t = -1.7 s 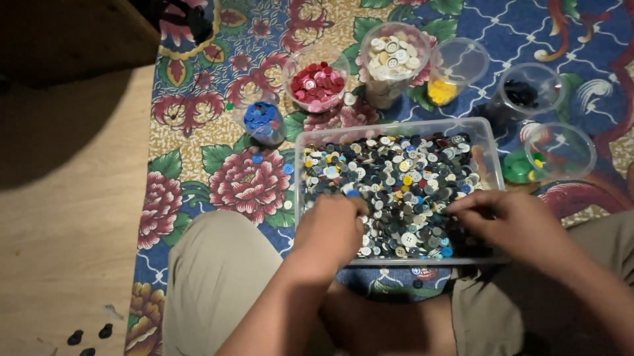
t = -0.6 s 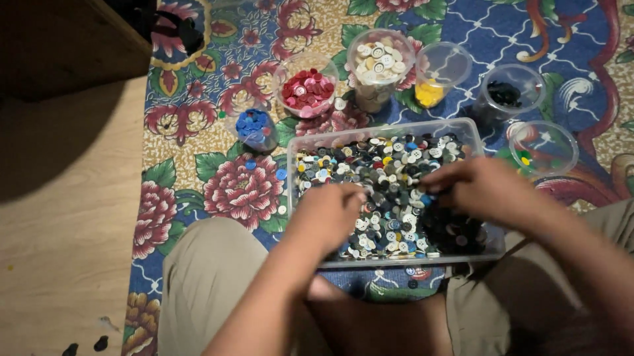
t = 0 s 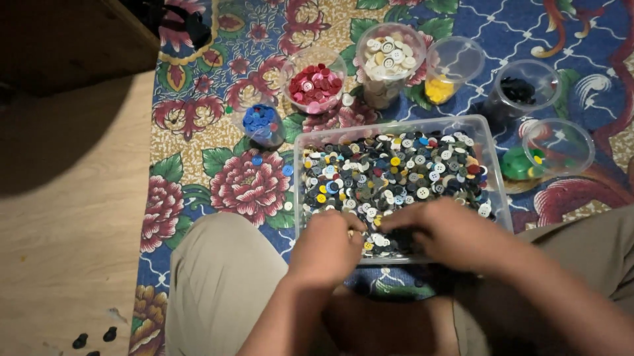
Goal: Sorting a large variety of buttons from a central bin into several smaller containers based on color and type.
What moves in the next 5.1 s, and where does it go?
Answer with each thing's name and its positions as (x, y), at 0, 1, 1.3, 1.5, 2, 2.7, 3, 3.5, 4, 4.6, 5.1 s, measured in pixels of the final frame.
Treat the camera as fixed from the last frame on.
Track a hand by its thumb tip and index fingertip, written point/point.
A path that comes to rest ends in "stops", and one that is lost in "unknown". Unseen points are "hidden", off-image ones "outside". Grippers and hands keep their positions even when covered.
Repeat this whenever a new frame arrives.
small yellow button: hidden hidden hidden hidden hidden (451, 205) (463, 149) hidden hidden hidden hidden
small yellow button: hidden hidden hidden hidden hidden hidden hidden hidden hidden (359, 194) (343, 215)
left hand: (352, 239)/(359, 235) (348, 241)/(356, 222) (342, 225)/(343, 211) (351, 213)/(357, 204) (338, 215)/(346, 195) (428, 241)/(414, 205) (413, 245)/(407, 206) (368, 251)/(359, 220) (428, 221)/(408, 206) (358, 201)/(355, 195) (339, 224)/(338, 222)
right hand: (431, 242)/(388, 229) (413, 164)/(407, 146) (404, 196)/(403, 193) (425, 204)/(417, 192) (471, 180)/(463, 165) (464, 215)/(449, 201) (473, 153)/(466, 144) (481, 105)/(475, 86) (455, 222)/(438, 197) (445, 237)/(424, 217) (435, 232)/(420, 208)

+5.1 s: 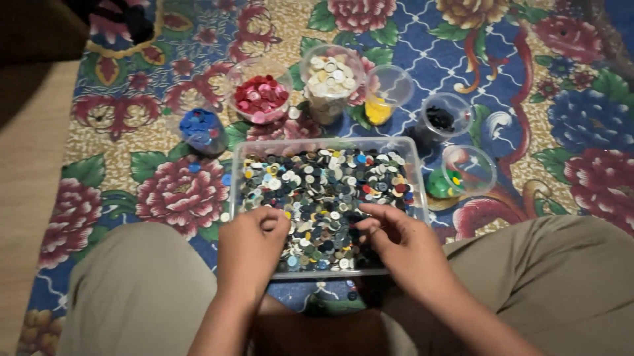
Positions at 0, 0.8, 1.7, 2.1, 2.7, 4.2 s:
small yellow button: (287, 215) hidden hidden hidden (372, 223) hidden
left hand: (282, 223)/(282, 222) (301, 225)/(306, 219) (275, 223)/(279, 223) (283, 225)/(286, 225) (357, 221)/(373, 210) (314, 232)/(304, 218)
right hand: (370, 233)/(358, 211) (376, 224)/(363, 215) (391, 225)/(376, 214) (387, 228)/(370, 216) (383, 208)/(364, 212) (321, 233)/(303, 206)

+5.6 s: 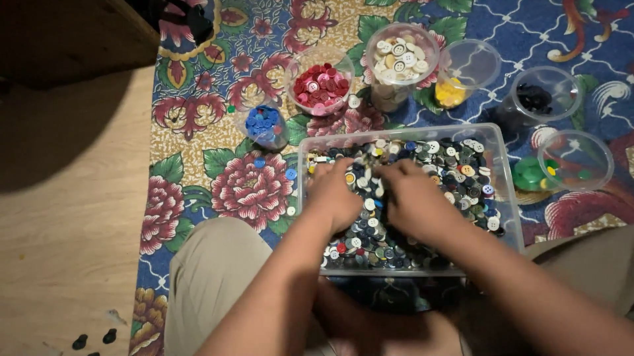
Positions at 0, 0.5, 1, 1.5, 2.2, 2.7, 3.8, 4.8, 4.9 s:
small yellow button: hidden hidden (419, 187) (450, 185) hidden hidden hidden hidden hidden
left hand: (348, 199)/(349, 163) (326, 256)/(362, 254) (360, 238)/(389, 235) (421, 227)/(422, 201) (372, 213)/(378, 202) (385, 206)/(390, 200) (410, 231)/(408, 227) (381, 240)/(353, 208) (392, 233)/(356, 206)
right hand: (396, 202)/(376, 172) (499, 238)/(453, 213) (426, 193)/(423, 182) (461, 187)/(449, 179) (465, 198)/(453, 198) (465, 207)/(454, 206) (495, 166)/(480, 178) (474, 249)/(458, 221) (456, 248)/(442, 219)

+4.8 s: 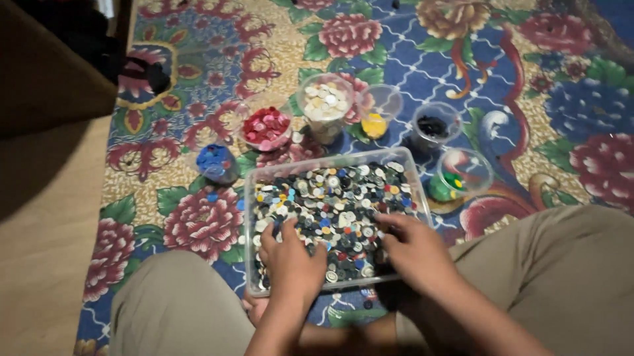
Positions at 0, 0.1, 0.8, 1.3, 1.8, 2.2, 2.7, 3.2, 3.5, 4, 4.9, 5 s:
left hand: (320, 246)/(294, 221) (329, 240)/(298, 220) (320, 235)/(291, 220) (296, 254)/(284, 229) (312, 271)/(277, 229) (305, 236)/(286, 226) (245, 223)/(243, 215) (283, 248)/(284, 242) (266, 247)/(277, 243) (294, 248)/(299, 242) (340, 231)/(347, 221) (350, 235)/(358, 217)
right hand: (390, 241)/(379, 222) (377, 243)/(366, 222) (380, 254)/(368, 229) (385, 247)/(367, 227) (331, 271)/(337, 233) (310, 239)/(320, 227) (346, 209)/(353, 183) (318, 258)/(314, 248) (332, 254)/(328, 245) (336, 253)/(335, 244) (379, 222)/(367, 226) (390, 229)/(374, 230)

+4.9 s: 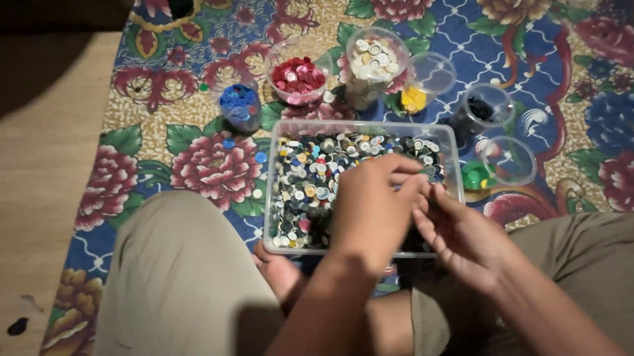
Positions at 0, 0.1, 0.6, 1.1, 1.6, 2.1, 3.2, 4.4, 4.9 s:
green button: hidden (440, 208) (473, 186) hidden hidden hidden hidden hidden hidden
left hand: (421, 182)/(425, 174) (437, 187)/(443, 171) (391, 196)/(394, 186) (381, 203)/(384, 195) (367, 214)/(373, 208) (363, 223)/(328, 194) (348, 159)/(334, 158) (358, 179)/(353, 168) (333, 222)/(345, 199)
right hand: (436, 187)/(420, 189) (446, 195)/(428, 195) (500, 185)/(468, 161) (501, 172)/(489, 148) (400, 215)/(373, 193) (409, 223)/(408, 214) (453, 182)/(442, 172) (389, 216)/(377, 206) (403, 180)/(398, 162)

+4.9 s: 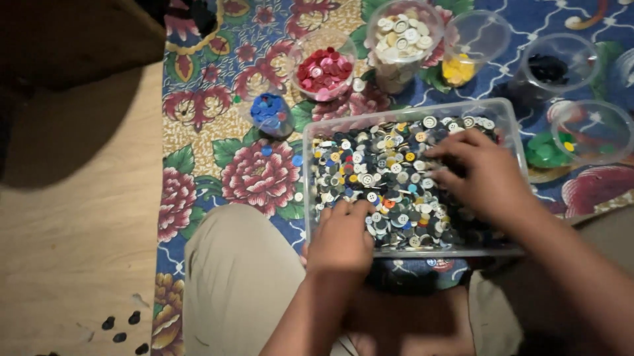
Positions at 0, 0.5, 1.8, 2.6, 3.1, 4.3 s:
large blue button: (442, 189) (442, 189) (442, 189) (478, 175) (460, 227) (458, 172)
left hand: (358, 239)/(370, 210) (388, 205)/(399, 185) (357, 221)/(361, 207) (421, 228)/(426, 200) (373, 210)/(386, 195) (412, 230)/(411, 231)
right hand: (439, 178)/(430, 158) (489, 169)/(477, 157) (476, 191)/(471, 176) (478, 186)/(482, 171) (461, 234)/(443, 232) (472, 173)/(456, 165)

